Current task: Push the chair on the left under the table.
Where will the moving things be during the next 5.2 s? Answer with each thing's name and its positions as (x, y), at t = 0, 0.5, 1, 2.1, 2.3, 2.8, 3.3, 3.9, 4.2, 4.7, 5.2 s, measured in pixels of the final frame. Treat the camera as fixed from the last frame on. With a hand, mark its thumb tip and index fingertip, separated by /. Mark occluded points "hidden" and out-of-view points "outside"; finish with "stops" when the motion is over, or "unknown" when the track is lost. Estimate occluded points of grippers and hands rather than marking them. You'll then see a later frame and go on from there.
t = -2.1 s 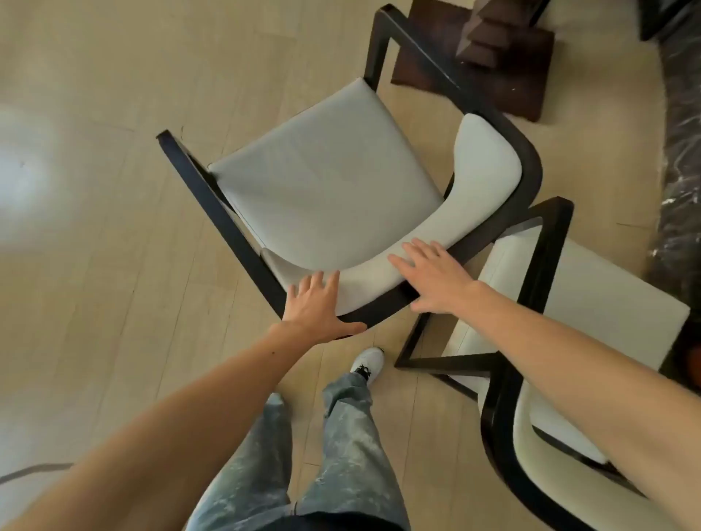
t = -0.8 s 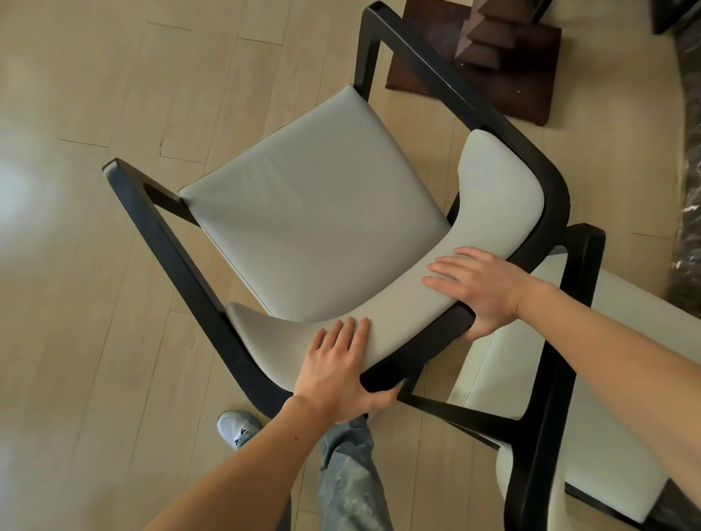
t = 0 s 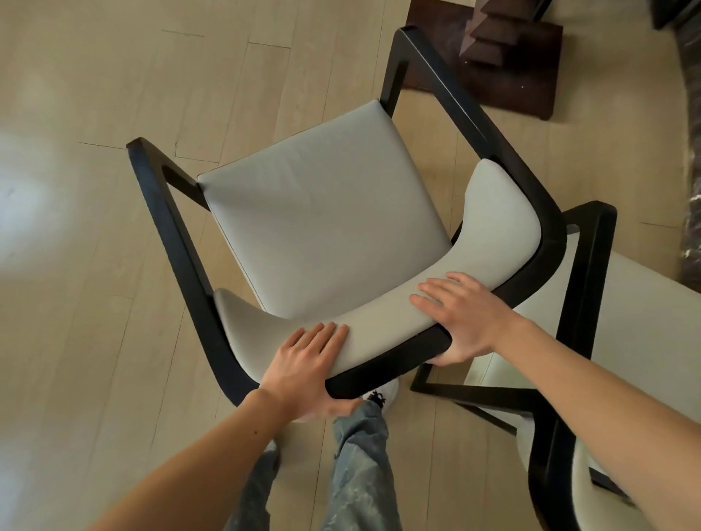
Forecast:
black armchair with light grey cushions: (345, 241) (286, 285) (281, 297) (272, 311) (267, 329) (284, 361) (291, 366) (292, 365) (295, 362) (298, 348) (305, 307)
left hand: (359, 402)/(341, 328) (283, 438)/(290, 356) (268, 444)/(277, 361) (249, 450)/(270, 373) (227, 466)/(259, 387) (216, 481)/(253, 404) (246, 450)/(245, 406) (245, 444)/(247, 402) (244, 442)/(245, 404) (246, 435)/(247, 400) (255, 381)/(254, 354)
right hand: (426, 364)/(420, 304) (359, 412)/(371, 342) (346, 421)/(363, 354) (325, 431)/(352, 364) (306, 456)/(342, 391) (285, 487)/(336, 416) (280, 494)/(332, 414) (306, 454)/(337, 412) (317, 438)/(342, 426) (322, 431)/(341, 423) (329, 380)/(346, 376)

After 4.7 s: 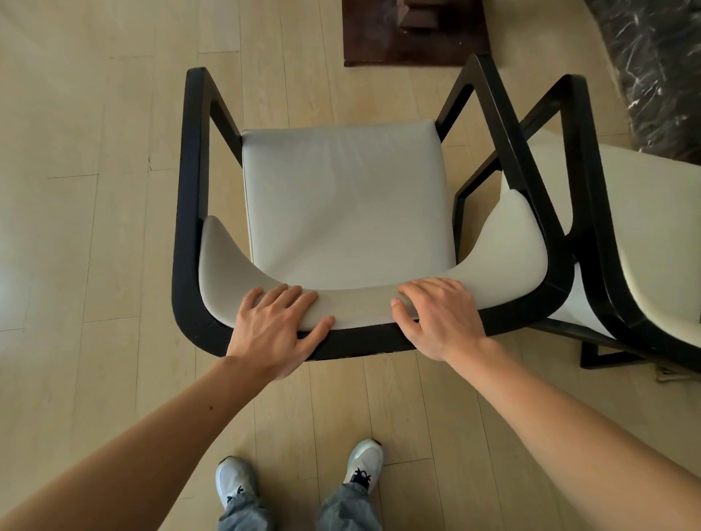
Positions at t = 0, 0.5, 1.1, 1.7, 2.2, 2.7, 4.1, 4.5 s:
black armchair with light grey cushions: (353, 224) (345, 185) (349, 115) (352, 66) (344, 15) outside outside outside
left hand: (326, 312)/(311, 301) (320, 264)/(307, 257) (321, 198)/(308, 198) (315, 142)/(306, 147) (314, 104)/(304, 117) (318, 80)/(306, 94) (330, 11)/(318, 34) outside/(317, 18)
right hand: (396, 296)/(407, 299) (388, 251)/(398, 258) (385, 190)/(395, 204) (378, 141)/(389, 157) (374, 104)/(384, 125) (376, 79)/(385, 100) (385, 14)/(392, 38) outside/(390, 20)

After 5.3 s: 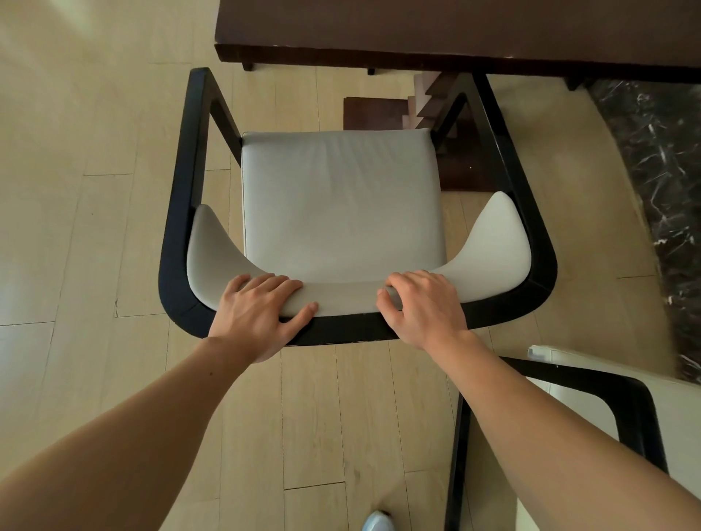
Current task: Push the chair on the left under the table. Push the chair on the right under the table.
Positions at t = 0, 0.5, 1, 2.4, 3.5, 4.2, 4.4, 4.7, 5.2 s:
black armchair with cream cushions: (613, 432) (613, 432) (613, 432) (613, 432) (613, 432) (613, 432) (613, 432) (588, 463) (581, 450)
left hand: (310, 300)/(298, 288) (310, 299)/(297, 287) (309, 299)/(298, 286) (331, 372)/(317, 317) unknown
right hand: (383, 286)/(394, 296) (384, 286)/(394, 296) (383, 286)/(394, 295) (423, 402)/(440, 351) unknown

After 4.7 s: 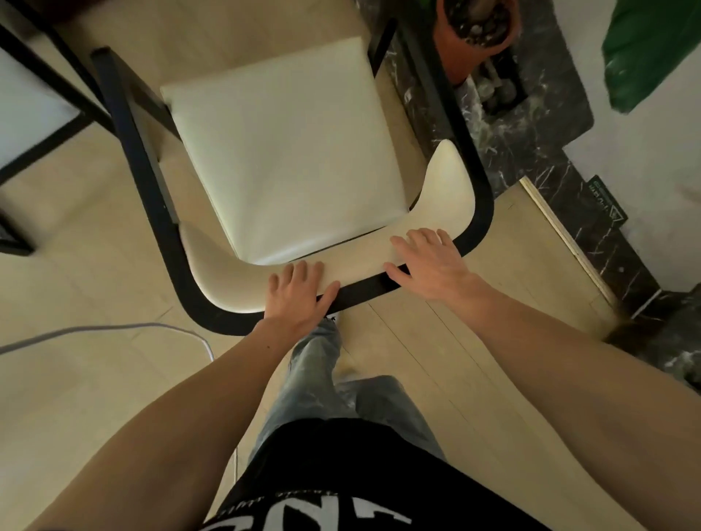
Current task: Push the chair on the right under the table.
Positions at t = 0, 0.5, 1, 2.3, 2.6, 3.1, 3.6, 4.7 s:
black armchair with cream cushions: (301, 175) (299, 171) (298, 166) (279, 122) (262, 103) (234, 64) (213, 41) (177, 7)
left hand: (334, 285)/(317, 270) (336, 281)/(316, 270) (333, 279)/(314, 265) (307, 179)/(293, 177) (296, 140)/(281, 143) (269, 55)/(255, 69) (248, 3)/(235, 24) outside
right hand: (388, 265)/(398, 243) (395, 257)/(401, 240) (392, 250)/(398, 238) (369, 153)/(375, 144) (355, 113)/(361, 107) (324, 23)/(327, 23) outside outside

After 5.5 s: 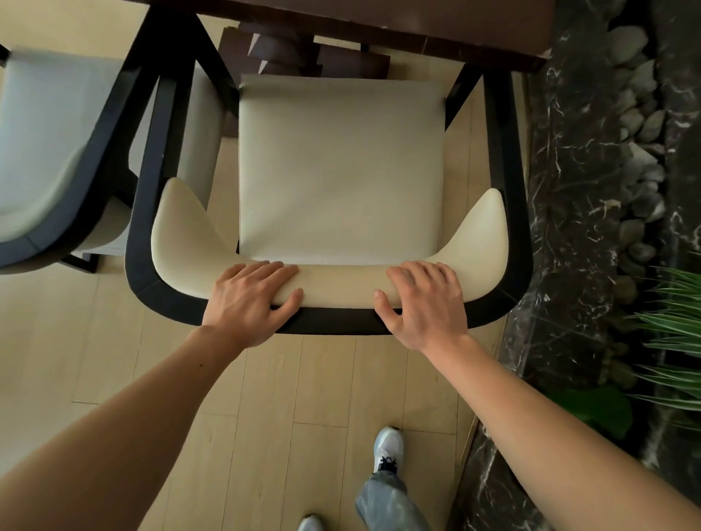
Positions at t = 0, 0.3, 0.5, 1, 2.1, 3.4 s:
black armchair with cream cushions: (337, 188) (337, 162) (336, 159) (332, 153) (328, 166) (300, 207)
left hand: (296, 286)/(291, 270) (291, 262)/(286, 249) (291, 258)/(285, 246) (292, 256)/(286, 245) (292, 256)/(285, 246) (280, 295)/(278, 249)
right hand: (382, 288)/(399, 283) (377, 266)/(395, 265) (377, 263)/(396, 262) (377, 262)/(394, 259) (378, 260)/(395, 257) (354, 337)/(383, 294)

